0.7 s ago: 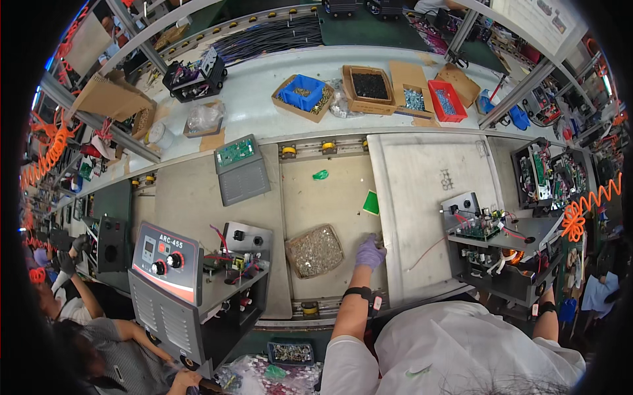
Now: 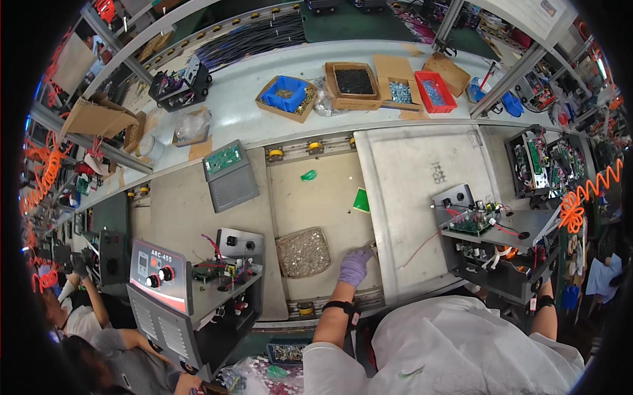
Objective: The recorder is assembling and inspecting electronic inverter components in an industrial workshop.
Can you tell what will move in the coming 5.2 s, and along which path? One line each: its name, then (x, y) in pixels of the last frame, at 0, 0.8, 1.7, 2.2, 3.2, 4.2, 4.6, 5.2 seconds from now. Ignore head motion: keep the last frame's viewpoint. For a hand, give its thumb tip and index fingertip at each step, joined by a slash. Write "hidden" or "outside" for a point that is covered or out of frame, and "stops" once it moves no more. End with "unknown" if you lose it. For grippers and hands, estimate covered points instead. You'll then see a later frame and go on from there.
red and silver pneumatic screwdriver: hidden hidden hidden hidden (523, 223) (496, 244) (485, 246) (547, 264)
cardboard tray of brass parts: (375, 251) (366, 243) (360, 258) (360, 258) (360, 258) hidden hidden hidden
left hand: (364, 261)/(372, 251) (367, 261)/(367, 252) (304, 253)/(303, 246) (292, 259)/(292, 252) (455, 279)/(434, 282) (430, 304)/(414, 308) (413, 291)/(398, 299) (527, 281)/(521, 263)
right hand: (540, 269)/(535, 267) (534, 273)/(531, 267) (532, 271)/(529, 267) (528, 264)/(525, 260) (524, 238)/(523, 224) (499, 252)/(497, 244) (491, 261)/(488, 243) (544, 280)/(540, 260)

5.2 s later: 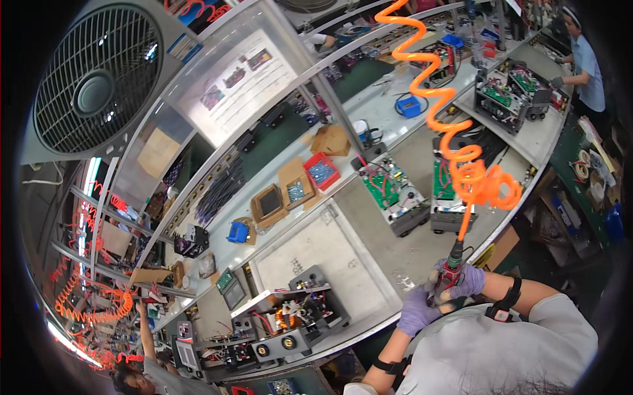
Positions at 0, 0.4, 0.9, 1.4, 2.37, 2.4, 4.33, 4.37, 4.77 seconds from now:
red and silver pneumatic screwdriver: (448, 276) (489, 290) (496, 293) (500, 286) (508, 274) (508, 276) (512, 285) (511, 285) (505, 274)
open inverter chassis with green circuit board: (451, 190) (451, 190) (451, 190) (457, 179) (466, 180) stops
left hand: (444, 301)/(431, 283) (467, 308)/(462, 295) (476, 266)/(467, 246) (452, 222)/(434, 212) (460, 256)/(463, 255) (462, 256)/(465, 255) (485, 251)/(482, 253) (484, 250)/(480, 252) (486, 234)/(480, 239)
right hand: (445, 298)/(431, 277) (503, 300)/(501, 295) (503, 297)/(507, 307) (510, 299)/(513, 307) (511, 285)/(509, 294) (512, 286)/(509, 294) (516, 297)/(512, 298) (515, 297)/(511, 299) (510, 287)/(506, 290)

